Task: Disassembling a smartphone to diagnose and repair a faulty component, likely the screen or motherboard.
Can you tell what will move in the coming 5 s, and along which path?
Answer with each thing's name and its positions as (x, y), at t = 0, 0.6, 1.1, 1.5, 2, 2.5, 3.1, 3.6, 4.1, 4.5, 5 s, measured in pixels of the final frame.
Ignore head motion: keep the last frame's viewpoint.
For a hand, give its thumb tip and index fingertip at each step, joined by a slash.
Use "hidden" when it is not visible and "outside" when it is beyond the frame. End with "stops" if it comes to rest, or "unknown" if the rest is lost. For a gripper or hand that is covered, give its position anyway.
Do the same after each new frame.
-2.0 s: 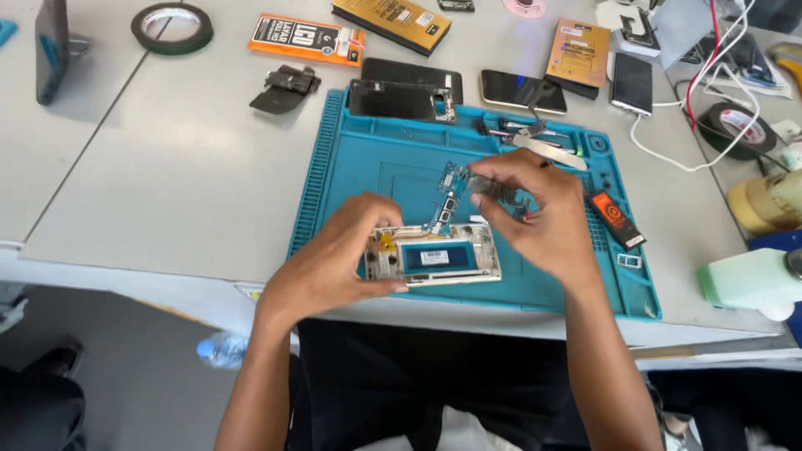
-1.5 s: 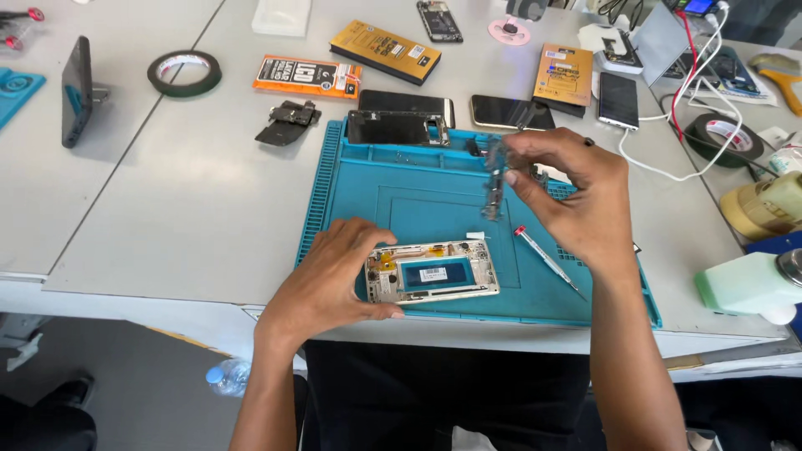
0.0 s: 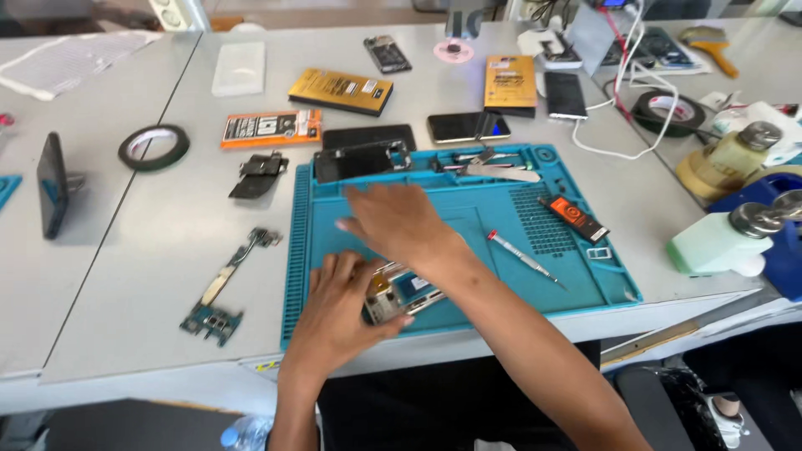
white phone frame with blue centre: (407, 287) (424, 283) (432, 279) (431, 279) (430, 278) (430, 279) (434, 282) (434, 282) (427, 265) (429, 264) (416, 255)
left hand: (406, 315)/(387, 269) (407, 320)/(386, 269) (409, 314)/(401, 259) (405, 320)/(387, 259) (405, 320)/(387, 261) (406, 319)/(390, 263) (402, 321)/(392, 266) (405, 319)/(394, 264) (397, 303)/(369, 237) (392, 335)/(370, 247) (401, 318)/(362, 233)
right hand: (341, 222)/(363, 208) (427, 224)/(411, 226) (481, 169)/(479, 160) (435, 259)/(419, 256) (431, 255)/(409, 254) (428, 258)/(412, 260) (460, 279)/(433, 268) (458, 269)/(439, 273) (434, 246)/(425, 245) (434, 244)/(422, 242) (430, 240)/(417, 222)

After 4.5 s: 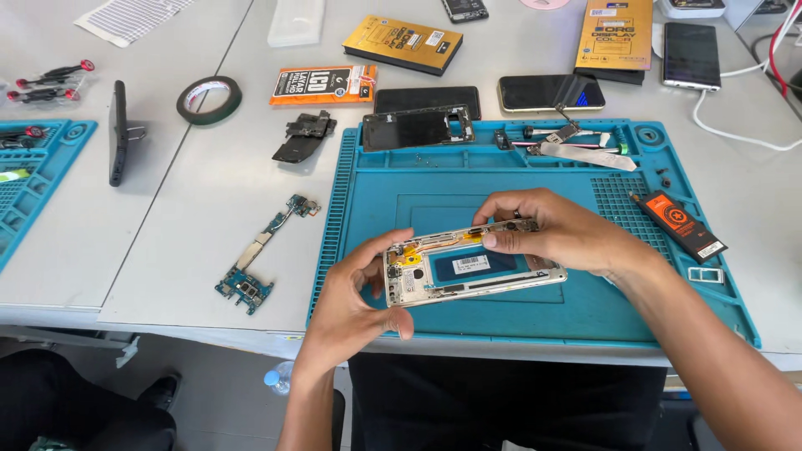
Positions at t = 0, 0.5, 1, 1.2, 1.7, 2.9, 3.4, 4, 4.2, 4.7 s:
white phone frame with blue centre: (472, 263) (456, 253) (452, 259) (446, 263) (435, 273) (423, 299) (460, 290) stops
flat metal pry tool: (588, 155) (588, 155) (588, 155) (588, 155) hidden (458, 297) (427, 286) (424, 280) stops
left hand: (416, 343)/(407, 234) (430, 323)/(397, 219) (410, 300)/(408, 223) (400, 301)/(406, 232) (393, 301)/(407, 246) (388, 299)/(408, 294) (383, 300)/(407, 297) (381, 292)/(406, 291) (381, 292)/(403, 294) (374, 295)/(401, 292)
right hand: (481, 240)/(468, 234) (476, 237)/(464, 213) (475, 243)/(460, 223) (477, 254)/(459, 232) (549, 147)/(548, 147) (459, 310)/(455, 268) (435, 315)/(434, 272) (428, 308)/(429, 274) stops

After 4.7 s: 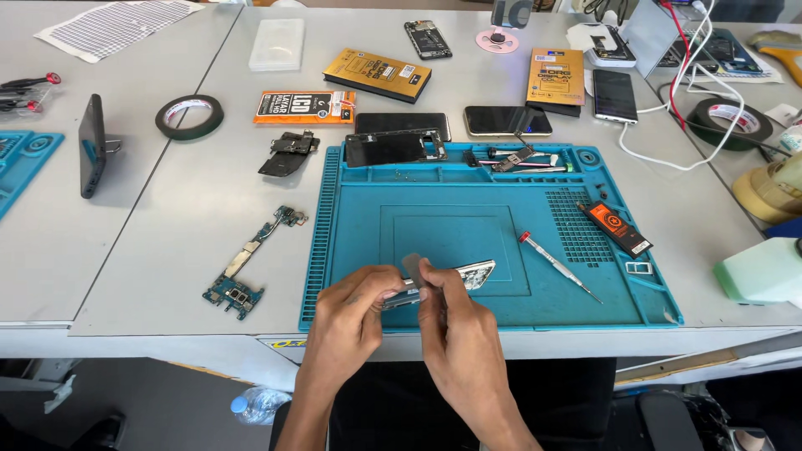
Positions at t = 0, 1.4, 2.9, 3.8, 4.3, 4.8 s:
white phone frame with blue centre: (449, 281) (446, 284) (446, 280) (430, 282) (410, 287) (425, 266)
flat metal pry tool: (416, 272) (431, 301) (426, 286) (483, 265) (483, 230) (483, 207)
left hand: (374, 289)/(400, 284) (403, 296)/(402, 292) (401, 287)/(404, 294) (401, 286)/(402, 289) (401, 283)/(398, 285) (405, 269)/(384, 241)
right hand: (425, 296)/(419, 272) (429, 315)/(434, 280) (427, 298)/(426, 276) (467, 278)/(466, 262) (427, 253)/(421, 258) (484, 221)/(491, 219)

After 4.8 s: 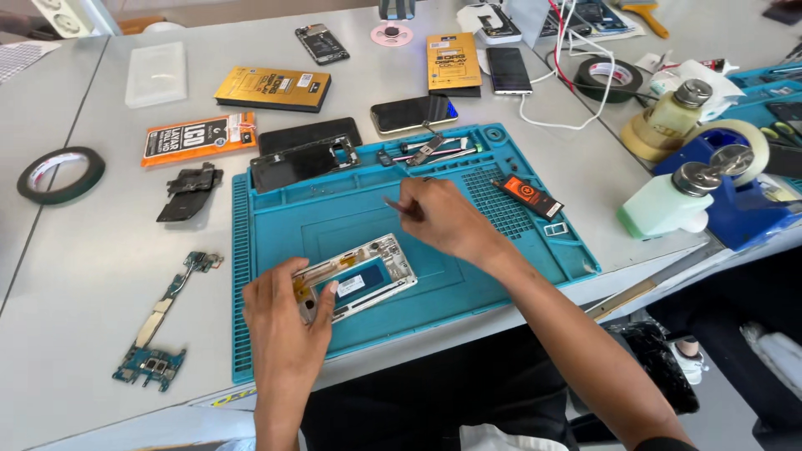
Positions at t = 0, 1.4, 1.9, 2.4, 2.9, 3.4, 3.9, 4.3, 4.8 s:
black smartphone with silver edges: (508, 70) (508, 70) (507, 66) (514, 42) (368, 253) (315, 319) (328, 327) (328, 348) (299, 388)
left hand: (333, 288)/(306, 264) (337, 293)/(296, 258) (335, 295)/(293, 271) (333, 290)/(290, 267) (357, 348)/(299, 273) (342, 331)/(288, 288) (363, 341)/(299, 292) (369, 356)/(295, 319) (381, 379)/(293, 355)
right hand: (403, 220)/(408, 217) (481, 198)/(468, 197) (504, 69)/(528, 42) (507, 94)/(537, 24) (410, 286)/(416, 232) (490, 217)/(477, 202) (485, 207)/(491, 213) (468, 254)/(457, 250) (340, 387)/(339, 385)

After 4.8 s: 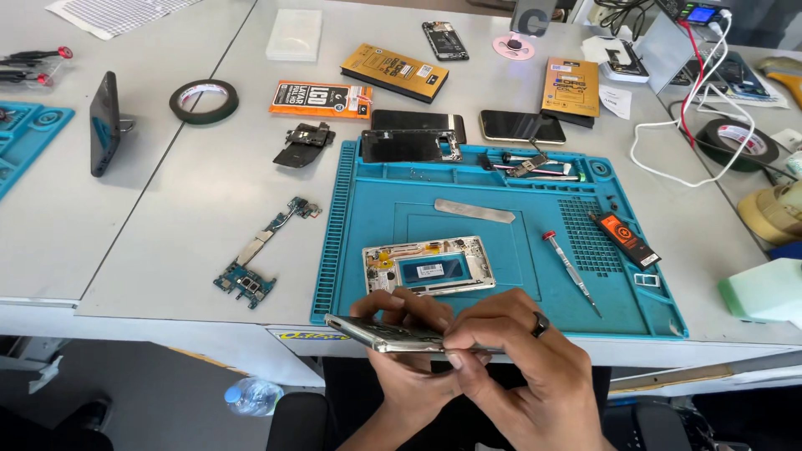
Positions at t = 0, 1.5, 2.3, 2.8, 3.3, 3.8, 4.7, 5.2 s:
black smartphone with silver edges: (401, 337) (429, 327) (424, 322) (464, 284) (607, 200) (597, 223) (544, 242) (541, 242)
left hand: (479, 354)/(399, 308) (474, 357)/(408, 292) (490, 344)/(420, 284) (494, 333)/(417, 245) (446, 293)/(419, 234) (446, 292)/(433, 249) (491, 332)/(498, 271) (492, 327)/(503, 282)
right hand: (455, 345)/(451, 344) (478, 360)/(463, 324) (485, 341)/(473, 323) (486, 325)/(468, 293) (615, 215)/(593, 187) (619, 220)/(547, 196) (520, 303)/(532, 221) (505, 298)/(529, 230)

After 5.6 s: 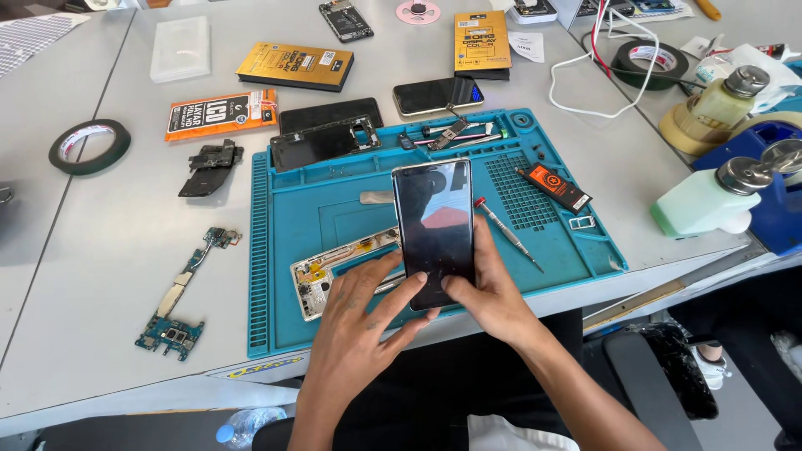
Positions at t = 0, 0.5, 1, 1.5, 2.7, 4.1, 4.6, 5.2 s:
black smartphone with silver edges: (435, 233) (438, 232) (436, 228) (516, 121) (538, 58) (530, 65) stops
white charging cable: (610, 116) (610, 116) (610, 116) (610, 116) (610, 116) (645, 99) (641, 107) (633, 113)
left hand: (429, 316)/(422, 274) (419, 316)/(410, 268) (414, 314)/(405, 266) (382, 308)/(371, 263) (340, 300)/(336, 269) (341, 304)/(334, 268) stops
right hand: (446, 279)/(442, 221) (434, 298)/(444, 222) (445, 289)/(444, 209) (551, 87)/(504, 101) (547, 77)/(543, 57) (554, 85)/(555, 53) (562, 84)/(548, 63) (559, 71)/(535, 69)

